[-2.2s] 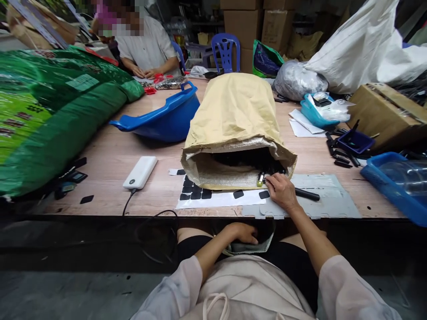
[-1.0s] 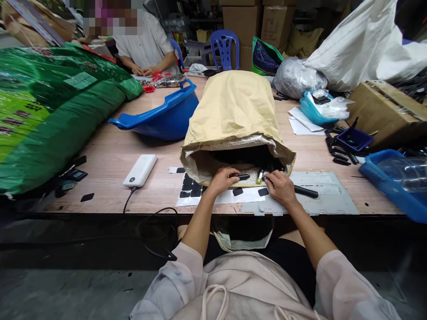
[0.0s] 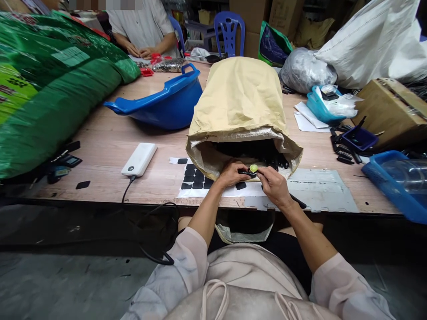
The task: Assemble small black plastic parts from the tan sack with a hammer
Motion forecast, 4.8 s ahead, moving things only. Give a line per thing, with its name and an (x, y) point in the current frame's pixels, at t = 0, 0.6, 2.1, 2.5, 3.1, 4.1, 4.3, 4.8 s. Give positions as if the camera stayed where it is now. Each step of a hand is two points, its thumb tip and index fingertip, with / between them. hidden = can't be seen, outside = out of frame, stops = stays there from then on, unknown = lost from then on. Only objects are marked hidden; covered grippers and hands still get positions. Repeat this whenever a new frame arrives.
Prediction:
small hammer with yellow-green tip and black handle: (278, 187) (280, 190) (291, 185) (290, 185) (289, 184) (291, 185) (284, 185) (277, 187)
right hand: (259, 174)/(253, 169) (262, 175)/(256, 171) (269, 176)/(267, 174) (269, 176)/(267, 174) (269, 175)/(268, 174) (271, 172)/(267, 168) (265, 171)/(261, 167) (257, 172)/(251, 168)

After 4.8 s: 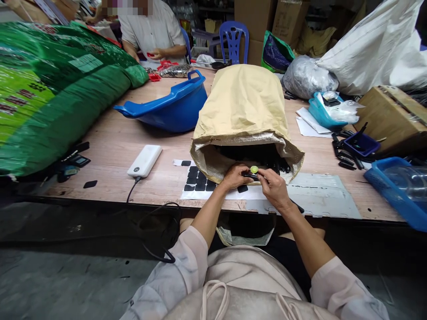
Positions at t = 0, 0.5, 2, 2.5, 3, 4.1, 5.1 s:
small hammer with yellow-green tip and black handle: (278, 190) (281, 192) (292, 188) (292, 188) (292, 189) (288, 190) (286, 189)
right hand: (258, 176)/(253, 172) (264, 177)/(259, 174) (271, 176)/(270, 173) (271, 176)/(270, 173) (271, 176)/(269, 174) (271, 174)/(265, 166) (268, 175)/(263, 170)

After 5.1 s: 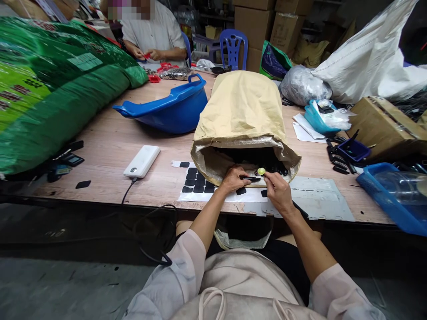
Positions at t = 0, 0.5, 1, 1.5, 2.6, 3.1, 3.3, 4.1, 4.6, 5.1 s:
small black plastic part: (249, 178) (249, 179) (251, 235) hidden hidden hidden hidden hidden hidden hidden
left hand: (249, 181)/(251, 178) (248, 182)/(249, 178) (254, 239)/(254, 236) (248, 230)/(250, 224) (237, 156)/(238, 154) (236, 174)/(238, 173) (242, 182)/(243, 175) (247, 184)/(247, 179) stops
right hand: (266, 178)/(261, 172) (269, 180)/(266, 175) (268, 180)/(265, 176) (267, 180)/(264, 176) (268, 180)/(265, 176) (268, 180)/(264, 176) (268, 180)/(265, 176) (259, 180)/(253, 174) (258, 181)/(253, 175) (266, 176)/(262, 172)

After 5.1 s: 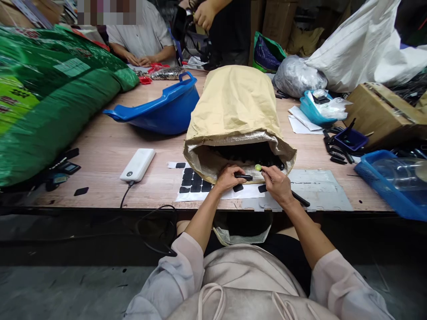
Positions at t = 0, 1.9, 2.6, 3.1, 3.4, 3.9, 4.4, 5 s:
small hammer with yellow-green tip and black handle: (283, 186) (284, 185) (285, 186) (282, 185) (277, 186) (271, 188) (279, 187) (283, 185)
right hand: (264, 172)/(259, 167) (265, 176)/(261, 172) (266, 175)/(262, 170) (263, 172)/(259, 167) (257, 172)/(253, 169) (251, 175)/(246, 172) (259, 174)/(254, 170) (263, 175)/(260, 173)

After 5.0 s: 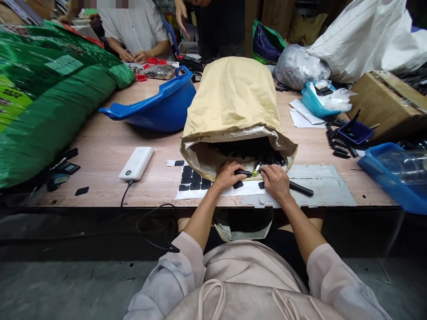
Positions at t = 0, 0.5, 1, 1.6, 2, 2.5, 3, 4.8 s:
small hammer with yellow-green tip and black handle: (284, 181) (283, 181) (284, 181) (284, 181) (284, 181) (285, 183) (275, 187) (285, 183)
small black plastic part: (242, 172) (251, 227) hidden hidden hidden hidden hidden hidden
left hand: (245, 175)/(245, 172) (254, 231)/(254, 228) (257, 238)/(260, 234) (230, 153)/(229, 151) (240, 175)/(241, 172) (246, 177)/(246, 173) (246, 177)/(247, 173) unknown
right hand: (263, 172)/(261, 169) (263, 172)/(260, 169) (263, 173)/(260, 169) (263, 172)/(260, 169) (263, 172)/(261, 169) (265, 170)/(261, 165) (255, 174)/(250, 169) (264, 172)/(261, 169)

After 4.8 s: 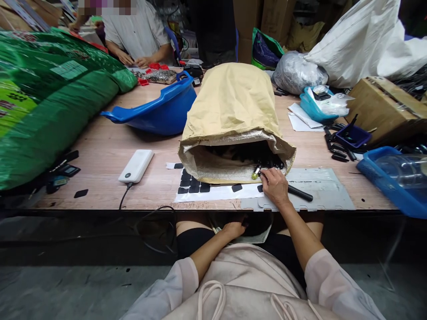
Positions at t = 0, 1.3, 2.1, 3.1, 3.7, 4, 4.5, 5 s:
small hammer with yellow-green tip and black handle: (284, 186) (282, 185) (274, 190) (281, 188) (286, 186) stops
small black plastic part: hidden (243, 174) (242, 176) (245, 176) (256, 214) (242, 222) hidden hidden
right hand: (263, 175)/(260, 172) (263, 175)/(260, 172) (254, 176)/(249, 172) (260, 174)/(255, 169) (265, 175)/(261, 172) stops

